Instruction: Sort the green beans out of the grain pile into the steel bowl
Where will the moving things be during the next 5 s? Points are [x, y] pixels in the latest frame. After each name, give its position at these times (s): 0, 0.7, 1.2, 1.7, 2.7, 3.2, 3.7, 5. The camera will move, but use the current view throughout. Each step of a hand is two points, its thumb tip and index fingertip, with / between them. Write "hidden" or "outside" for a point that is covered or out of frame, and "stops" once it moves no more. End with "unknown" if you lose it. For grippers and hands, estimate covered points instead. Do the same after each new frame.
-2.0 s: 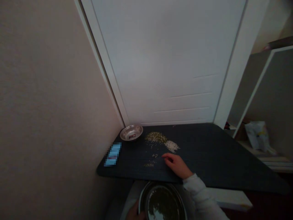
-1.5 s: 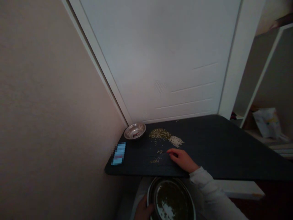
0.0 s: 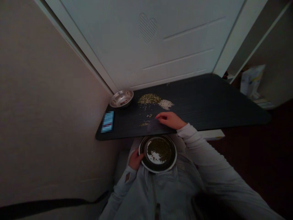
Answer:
steel bowl with green beans: [158, 152] [154, 148] [155, 149] [155, 148] [150, 148] [145, 146] stops
clear plastic scraper: [152, 121] [153, 129] [154, 130] [149, 125] [148, 125] [145, 124] [145, 125] [144, 130]
left hand: [145, 153]/[146, 147] [142, 151]/[141, 145] [142, 151]/[142, 145] [142, 152]/[142, 146] [138, 152]/[139, 147] [134, 151]/[134, 148] stops
right hand: [160, 120]/[156, 120] [158, 125]/[155, 124] [160, 131]/[158, 129] [155, 127]/[154, 125] [152, 125]/[152, 124] [149, 124]/[150, 123] [149, 125]/[149, 124] [149, 131]/[148, 130]

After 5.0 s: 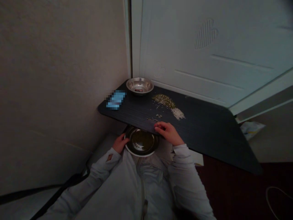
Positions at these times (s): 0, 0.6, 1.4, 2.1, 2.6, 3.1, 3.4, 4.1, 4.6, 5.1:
clear plastic scraper: [151, 125] [156, 119] [158, 118] [159, 115] [154, 116] [153, 122] [156, 126] [154, 122] [157, 125] [157, 123]
right hand: [156, 128]/[155, 127] [163, 122]/[161, 121] [165, 122]/[163, 121] [165, 117]/[163, 116] [160, 120]/[158, 118] [158, 126]/[158, 126] [162, 128]/[162, 128] [159, 126]/[159, 127] [163, 126]/[163, 127] [163, 125]/[163, 125]

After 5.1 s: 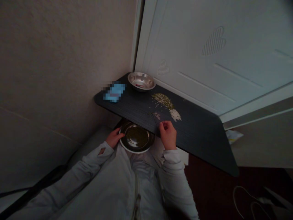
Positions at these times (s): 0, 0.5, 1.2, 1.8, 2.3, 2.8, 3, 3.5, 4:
clear plastic scraper: [156, 121] [154, 116] [151, 113] [146, 118] [143, 121] [151, 115] [159, 111] [162, 112] [155, 115]
small cluster of beans and grains: [157, 116] [157, 115] [157, 115] [157, 115] [157, 115] [157, 115] [157, 115] [157, 116] [152, 120]
right hand: [162, 124]/[161, 124] [160, 120]/[160, 120] [157, 117]/[156, 114] [153, 121]/[151, 119] [150, 125]/[149, 124] [158, 120]/[156, 119] [166, 116]/[165, 115] [167, 116]/[165, 116] [161, 119]/[159, 118]

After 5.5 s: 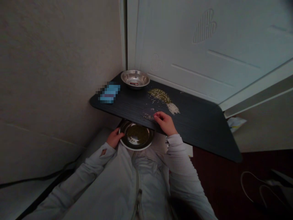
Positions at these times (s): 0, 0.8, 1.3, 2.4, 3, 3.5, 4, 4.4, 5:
clear plastic scraper: [149, 114] [147, 116] [148, 115] [148, 115] [146, 120] [141, 115] [140, 117] [157, 112] [154, 112]
right hand: [156, 117]/[154, 117] [155, 119]/[153, 118] [155, 119]/[153, 118] [155, 119]/[153, 118] [152, 123]/[152, 124] [148, 116]/[146, 115] [148, 119]/[146, 118] [163, 114]/[161, 114] [161, 114]/[159, 114]

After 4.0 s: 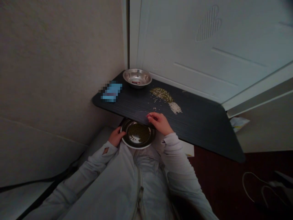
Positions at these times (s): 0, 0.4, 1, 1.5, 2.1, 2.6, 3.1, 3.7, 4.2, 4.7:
clear plastic scraper: [142, 116] [158, 111] [156, 111] [154, 113] [152, 115] [156, 116] [164, 125] [155, 115] [153, 116] [153, 117]
right hand: [149, 118]/[147, 117] [165, 113]/[163, 113] [163, 114]/[161, 113] [161, 116]/[159, 115] [160, 117]/[158, 117] [162, 118]/[160, 118] [169, 125]/[168, 125] [162, 117]/[160, 118] [159, 118]/[158, 119] [159, 119]/[158, 119]

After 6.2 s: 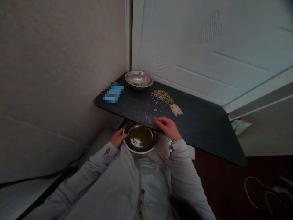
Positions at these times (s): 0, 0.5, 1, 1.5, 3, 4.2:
clear plastic scraper: [151, 121] [155, 117] [161, 117] [160, 118] [160, 118] [162, 115]
right hand: [157, 123]/[155, 123] [162, 119]/[160, 120] [170, 116]/[166, 117] [168, 118]/[165, 119] [168, 118]/[165, 119] [169, 116]/[166, 117]

